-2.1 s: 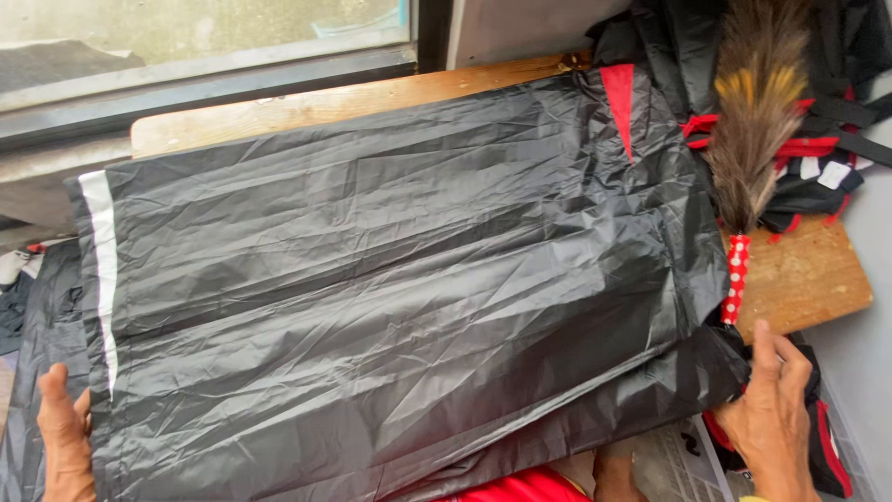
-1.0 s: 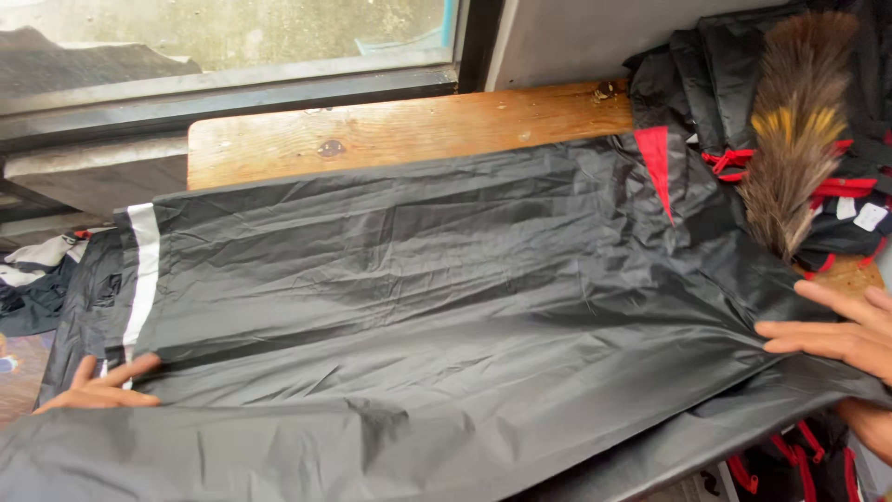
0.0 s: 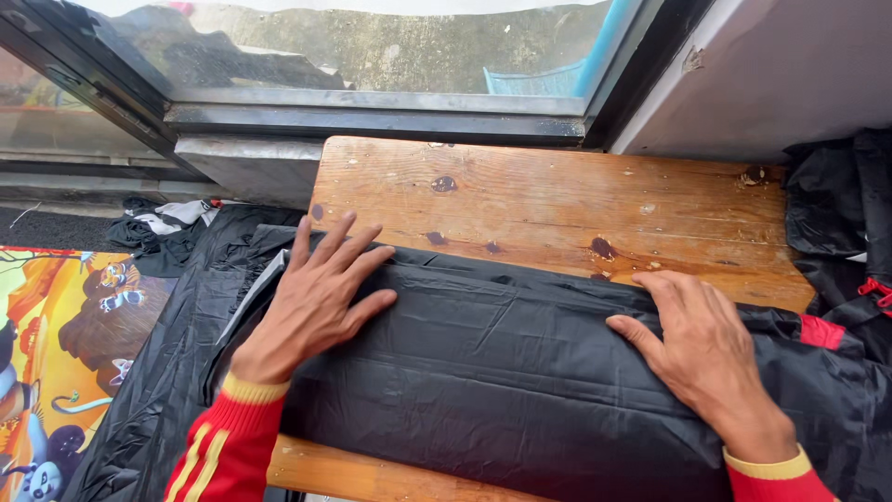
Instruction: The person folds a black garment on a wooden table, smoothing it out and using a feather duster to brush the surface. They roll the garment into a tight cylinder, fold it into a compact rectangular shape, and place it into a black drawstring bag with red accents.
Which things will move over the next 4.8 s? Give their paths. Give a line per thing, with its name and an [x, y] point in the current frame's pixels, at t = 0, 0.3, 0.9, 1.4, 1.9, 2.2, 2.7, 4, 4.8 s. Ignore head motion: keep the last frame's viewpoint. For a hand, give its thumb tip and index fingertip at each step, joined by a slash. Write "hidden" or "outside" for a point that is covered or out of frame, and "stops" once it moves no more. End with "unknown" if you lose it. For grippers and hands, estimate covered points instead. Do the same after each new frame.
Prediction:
black garment with silver stripe and red panel: [523, 376] [524, 364] [523, 367] [525, 365] [525, 373] [514, 370] [541, 366] [548, 355] [541, 357]
left hand: [389, 299]/[383, 251] [257, 313]/[216, 300] [188, 379]/[178, 389] [224, 386]/[222, 390] [173, 374]/[186, 372] [226, 367]/[198, 344] [375, 258]/[369, 252] [503, 291]/[497, 245] [492, 288]/[492, 245]
right hand: [619, 327]/[643, 283] [630, 337]/[659, 322] [634, 322]/[656, 318] [633, 318]/[654, 316] [632, 318]/[654, 322] [630, 317]/[645, 317] [627, 292]/[646, 298] [602, 264]/[631, 234] [665, 309]/[710, 260]

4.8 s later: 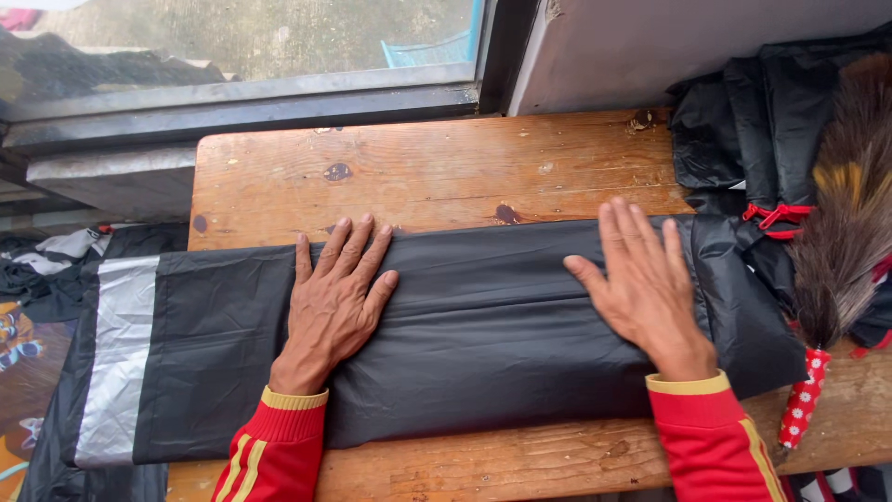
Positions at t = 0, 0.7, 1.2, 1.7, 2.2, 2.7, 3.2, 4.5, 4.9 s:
feather duster with red handle: [843, 244] [843, 244] [843, 244] [843, 244] [843, 244] [843, 244] [874, 347] [643, 286] [570, 284]
left hand: [394, 274]/[389, 229] [260, 253]/[252, 218] [261, 252]/[249, 216] [259, 253]/[249, 218] [281, 261]/[259, 206] [488, 366]/[464, 295] [512, 395]/[468, 289] stops
right hand: [568, 264]/[604, 209] [595, 254]/[619, 202] [348, 330]/[373, 258] [594, 263]/[632, 215] [600, 260]/[643, 213] [814, 311]/[853, 281] [829, 394]/[789, 421] [656, 387]/[651, 337] [588, 395]/[584, 343]

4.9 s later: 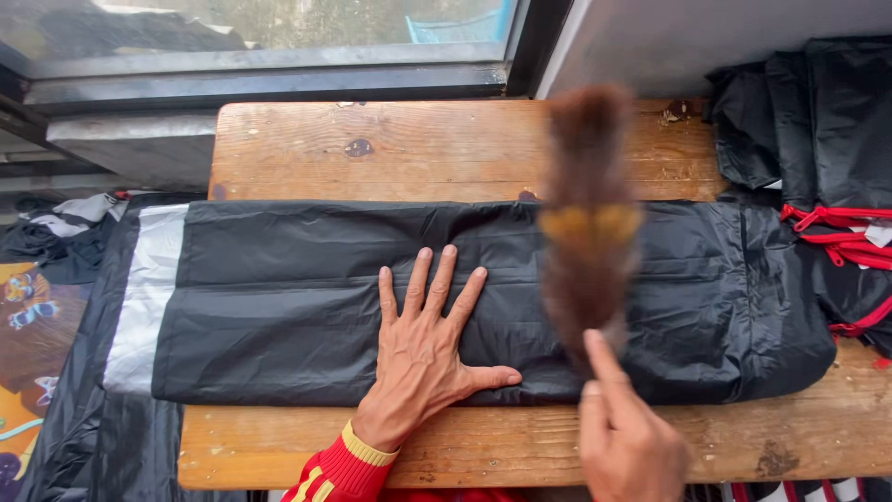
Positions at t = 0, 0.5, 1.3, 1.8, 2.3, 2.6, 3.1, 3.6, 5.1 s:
feather duster with red handle: [590, 272] [544, 278] [544, 278] [542, 281] [193, 320] outside [484, 312] [82, 365] [490, 320]
left hand: [520, 378]/[482, 267] [504, 352]/[478, 263] [465, 282]/[429, 216] [465, 403]/[488, 339] [192, 436]/[190, 388] [84, 450]/[67, 420] [418, 440]/[435, 372] [128, 461]/[115, 422] [424, 431]/[437, 379]
right hand: [601, 384]/[600, 332] [603, 250]/[616, 197] [590, 248]/[599, 198] [595, 261]/[608, 232] [582, 253]/[596, 206] [581, 251]/[595, 202] [589, 252]/[606, 203] [585, 252]/[602, 202] [592, 248]/[612, 200]

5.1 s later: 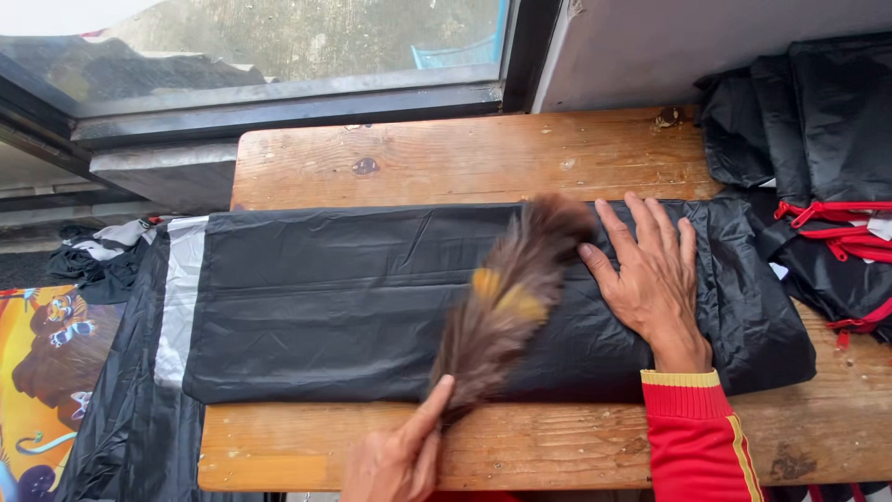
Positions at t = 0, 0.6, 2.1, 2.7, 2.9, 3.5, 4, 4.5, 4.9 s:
black garment with silver stripe and red panel: [474, 304] [474, 304] [444, 319] [365, 208] [421, 248] [422, 245] [452, 253] stops
feather duster with red handle: [491, 323] [321, 275] [616, 226] [702, 222] [678, 275] [546, 250] [641, 272] [570, 264] [432, 261]
left hand: [428, 430]/[440, 380] [318, 387]/[321, 352] [337, 276]/[348, 240] [257, 291]/[279, 281] [322, 319]/[339, 319] [352, 316]/[359, 316] [394, 321]/[404, 332] [421, 307]/[407, 248] [410, 293]/[403, 252]
right hand: [585, 251]/[602, 205] [581, 252]/[600, 203] [596, 286]/[606, 239] [742, 241]/[765, 217] [709, 328]/[711, 284] [543, 277]/[575, 224] [609, 338]/[692, 275] [562, 380]/[584, 320] [482, 349]/[466, 296]

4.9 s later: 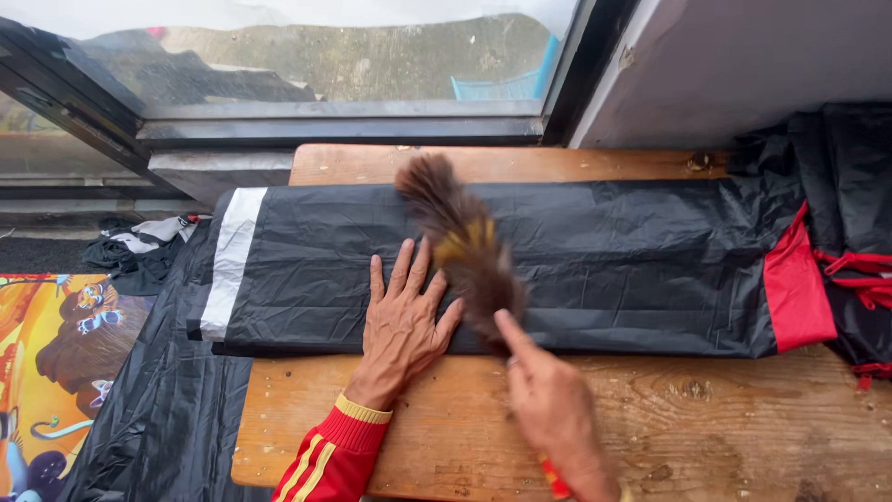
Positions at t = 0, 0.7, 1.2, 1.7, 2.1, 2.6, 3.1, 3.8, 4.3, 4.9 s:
black garment with silver stripe and red panel: [513, 269] [513, 269] [513, 269] [513, 269] [513, 269] [513, 269] [513, 269] [513, 269] [513, 269] [501, 293]
feather duster with red handle: [481, 279] [890, 220] [813, 266] stops
left hand: [453, 309]/[449, 269] [460, 307]/[452, 257] [460, 307]/[446, 255] [458, 302]/[444, 251] [464, 303]/[451, 253] [627, 262]/[614, 216] [350, 227]/[324, 197] [322, 227]/[294, 202] [320, 224]/[293, 204] [401, 237]/[383, 205]
right hand: [518, 367]/[505, 315] [840, 313]/[882, 275] [590, 235]/[630, 188] [444, 255]/[472, 203] [601, 220]/[640, 183] [603, 227]/[640, 186] [594, 225]/[636, 183] [354, 349]/[366, 274] [562, 219]/[588, 180] [586, 238]/[613, 200]

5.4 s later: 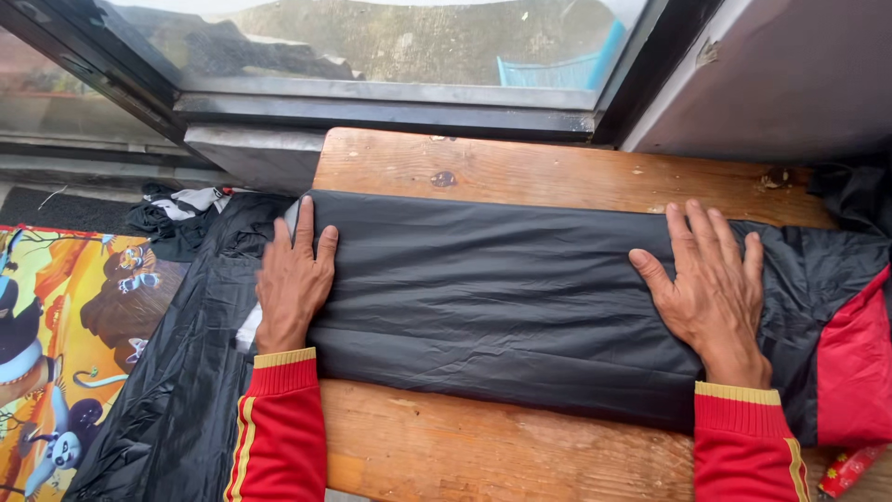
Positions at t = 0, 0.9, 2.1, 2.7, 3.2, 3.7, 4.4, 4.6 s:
left hand: [336, 232]/[308, 198] [330, 230]/[308, 202] [502, 271]/[489, 211] [505, 264]/[487, 210] [354, 219]/[327, 188] stops
right hand: [637, 259]/[673, 208] [611, 299]/[666, 255] [452, 274]/[502, 218] [714, 260]/[771, 222] [734, 272]/[795, 236] [485, 298]/[537, 246] [737, 290]/[803, 257] [724, 284]/[803, 255]

